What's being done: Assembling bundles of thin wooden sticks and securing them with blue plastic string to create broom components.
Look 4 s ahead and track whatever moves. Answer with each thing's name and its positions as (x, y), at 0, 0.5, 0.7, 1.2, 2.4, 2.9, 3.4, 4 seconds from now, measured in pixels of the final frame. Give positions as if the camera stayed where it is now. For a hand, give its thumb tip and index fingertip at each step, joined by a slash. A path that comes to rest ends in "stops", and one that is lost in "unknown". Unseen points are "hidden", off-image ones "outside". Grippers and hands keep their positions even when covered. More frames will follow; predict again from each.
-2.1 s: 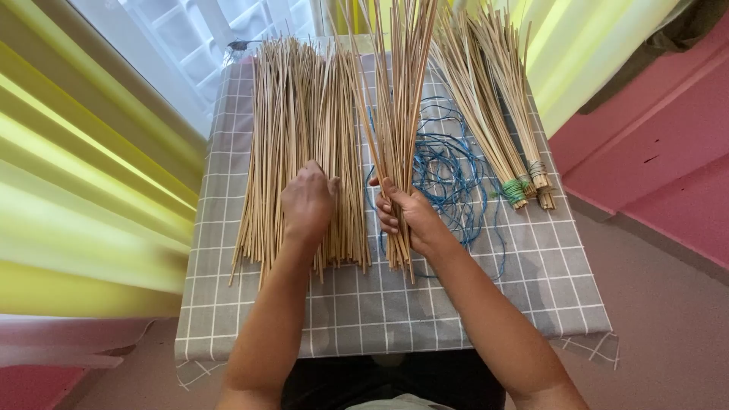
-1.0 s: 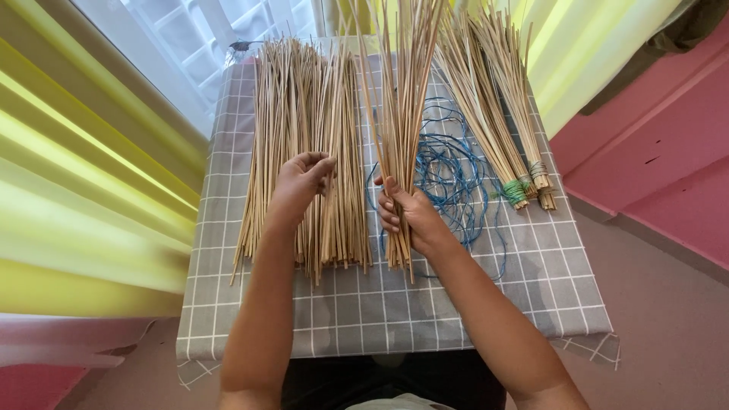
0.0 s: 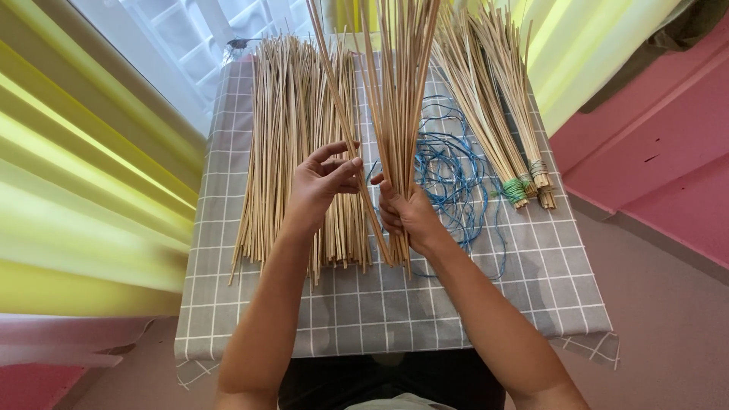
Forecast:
bundle of thin wooden sticks: (399, 120) (371, 120) (377, 120) (404, 120) stops
few thin wooden sticks: hidden hidden hidden hidden (341, 137) (363, 143) hidden hidden
left hand: (359, 162)/(353, 145) (366, 165)/(356, 148) (372, 171)/(359, 154) (344, 194)/(330, 197) (354, 164)/(347, 160) (371, 172)/(367, 166) (354, 170)/(352, 169) (317, 180)/(312, 170)
right hand: (382, 178)/(371, 182) (370, 183)/(376, 201) (371, 181)/(368, 193) (386, 175)/(377, 185) (385, 178)/(376, 182) (374, 175)/(369, 181) (388, 172)/(378, 178) (393, 173)/(379, 174)

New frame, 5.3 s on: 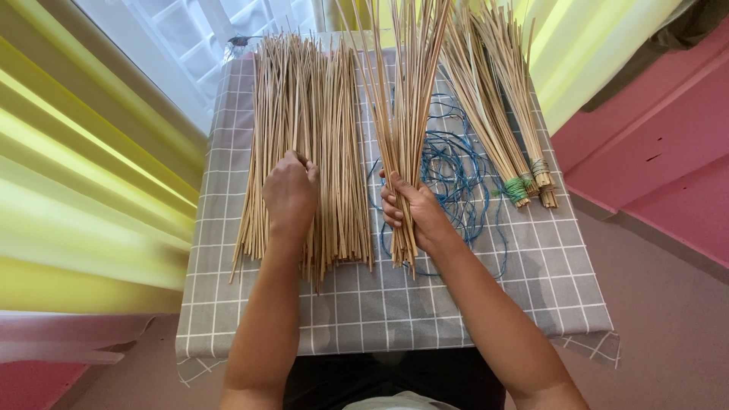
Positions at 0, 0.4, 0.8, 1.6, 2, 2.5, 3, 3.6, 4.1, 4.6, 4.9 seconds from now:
bundle of thin wooden sticks: (406, 120) (406, 119) (387, 119) (369, 118) (300, 109) (386, 113) (402, 114) (400, 112) (416, 109) (410, 107) (457, 124)
thin wooden stick: hidden (328, 153) (363, 164) hidden hidden hidden hidden hidden hidden hidden hidden
left hand: (310, 167)/(305, 173) (329, 154)/(328, 154) (363, 163)/(364, 162) (357, 152)/(372, 140) (353, 139)/(356, 152) (446, 220)/(428, 232) (437, 242)/(425, 205) (453, 237)/(449, 202) (457, 248)/(432, 238) (438, 238)/(420, 254) (448, 257)/(424, 270)
right hand: (393, 173)/(380, 175) (393, 172)/(377, 172) (377, 178)/(369, 185) (373, 190)/(374, 205) (357, 230)/(362, 225) (362, 255)/(375, 274) (375, 252)/(377, 266) (362, 269)/(366, 262) (366, 262)/(371, 256) (406, 275)/(409, 272) (411, 278)/(415, 275)

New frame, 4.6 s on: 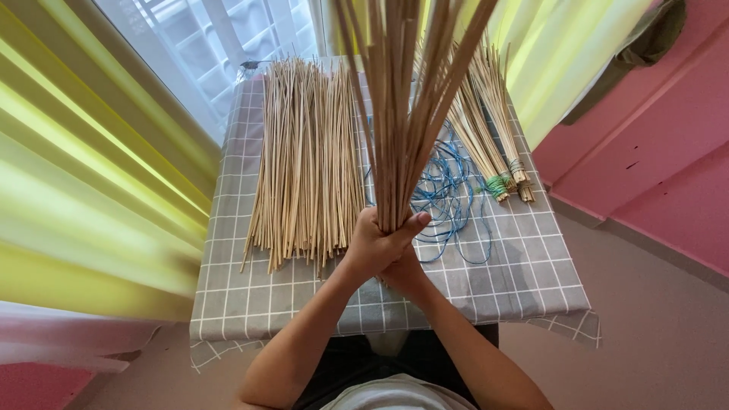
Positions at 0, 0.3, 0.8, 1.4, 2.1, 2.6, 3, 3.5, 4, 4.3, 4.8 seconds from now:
bundle of thin wooden sticks: (401, 114) (441, 128) (413, 113) (396, 104) (267, 117) (356, 89) (274, 168) (268, 182) (267, 196) (270, 192) (268, 203)
left hand: (425, 216)/(411, 232) (434, 232)/(415, 246) (424, 207)/(409, 223) (419, 210)/(403, 230) (341, 152)/(334, 188) (357, 176)/(349, 169) (366, 177)/(376, 159) (363, 170)/(355, 182) (364, 174)/(357, 179) (363, 169)/(359, 175) (355, 172)/(353, 177)
right hand: (403, 267)/(406, 266) (408, 271)/(412, 269) (409, 272)/(413, 271) (368, 245)/(374, 246) (368, 236)/(375, 242) (397, 165)/(406, 170) (382, 174)/(392, 184) (390, 165)/(393, 146) (391, 157)/(403, 126) (430, 136)/(425, 126) (384, 177)/(378, 177)

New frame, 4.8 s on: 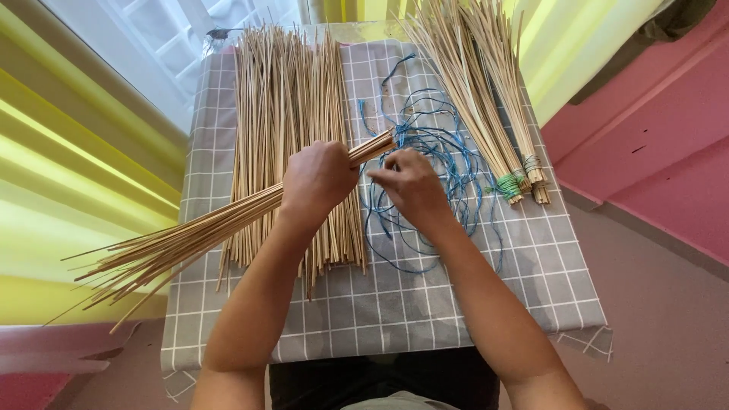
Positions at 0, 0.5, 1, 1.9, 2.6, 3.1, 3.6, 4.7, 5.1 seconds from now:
bundle of thin wooden sticks: (243, 213) (246, 216) (262, 213) (254, 217) (228, 222) (249, 225) (238, 222) (216, 223) (215, 224)
length of blue plastic string: (382, 188) (444, 140) (405, 152) (453, 63) (565, 132) (403, 195) (428, 138) (485, 132) (469, 137)
left hand: (345, 174)/(344, 177) (349, 170)/(347, 171) (370, 183)/(375, 173) (375, 186)/(370, 195) (349, 160)/(337, 172) (358, 180)/(369, 151) (342, 174)/(345, 163) (301, 152)/(298, 131) (300, 150)/(298, 132)
right hand: (380, 176)/(373, 176) (426, 130)/(427, 118) (403, 156)/(401, 136) (512, 53)/(465, 43) (638, 88)/(647, 54) (406, 170)/(389, 186) (432, 144)/(428, 117) (453, 125)/(448, 116) (454, 120)/(452, 112)

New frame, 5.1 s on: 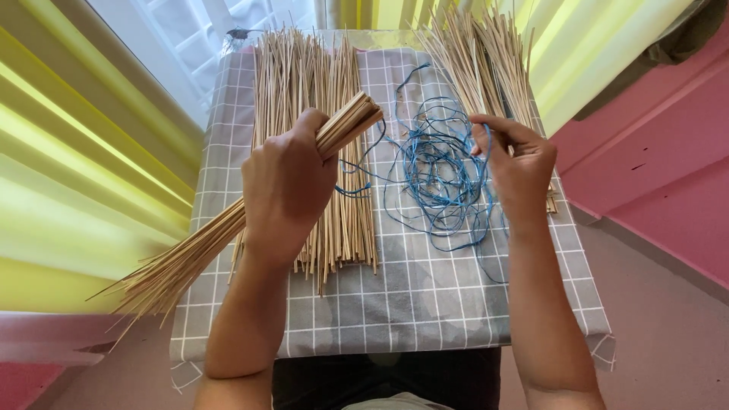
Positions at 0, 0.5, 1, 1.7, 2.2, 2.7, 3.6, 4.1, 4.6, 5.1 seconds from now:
bundle of thin wooden sticks: (239, 214) (239, 213) (252, 217) (250, 214) (251, 215) (247, 218) (276, 225) (277, 226) (253, 224) (262, 233)
length of blue plastic string: (487, 142) (506, 106) (463, 126) (431, 139) (422, 175) (402, 202) (410, 233) (410, 235) (398, 176) (397, 190)
left hand: (325, 147)/(324, 130) (326, 147)/(325, 130) (358, 166)/(361, 163) (352, 179)/(356, 179) (353, 179)/(363, 183) (363, 175)/(362, 174) (408, 188)/(392, 184) (412, 199)/(407, 149) (390, 170)/(373, 166) (408, 219)/(391, 198)
right hand: (473, 126)/(472, 118) (507, 116)/(515, 91) (483, 131)/(492, 107) (441, 129)/(430, 136) (394, 174)/(385, 140) (398, 157)/(394, 149) (394, 182)/(390, 178) (394, 188)/(387, 175) (402, 181)/(398, 180) (401, 169)/(396, 162)

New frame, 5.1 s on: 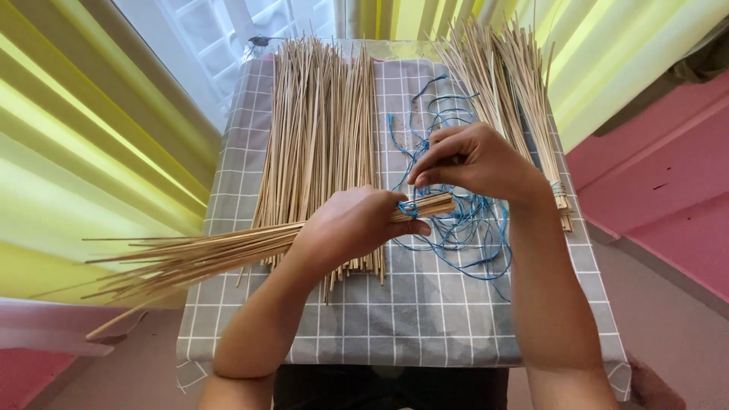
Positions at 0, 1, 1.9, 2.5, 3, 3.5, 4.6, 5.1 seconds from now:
bundle of thin wooden sticks: (273, 239) (237, 220) (258, 241) (229, 224) (236, 232) (260, 245) (218, 229) (251, 253)
length of blue plastic string: (410, 203) (384, 182) (396, 203) (350, 175) (370, 181) (395, 204) (342, 163) (391, 203)
left hand: (420, 233)/(403, 210) (386, 193)/(360, 197) (408, 232)/(388, 228) (370, 196)/(355, 200) (385, 193)/(364, 205) (405, 224)/(385, 230) (362, 182)/(333, 194) (400, 223)/(378, 226)
right hand: (415, 182)/(410, 175) (405, 203)/(399, 194) (402, 193)/(395, 190) (377, 186)/(366, 183) (388, 190)/(387, 189) (402, 192)/(400, 196) (382, 191)/(375, 186) (405, 191)/(404, 198)

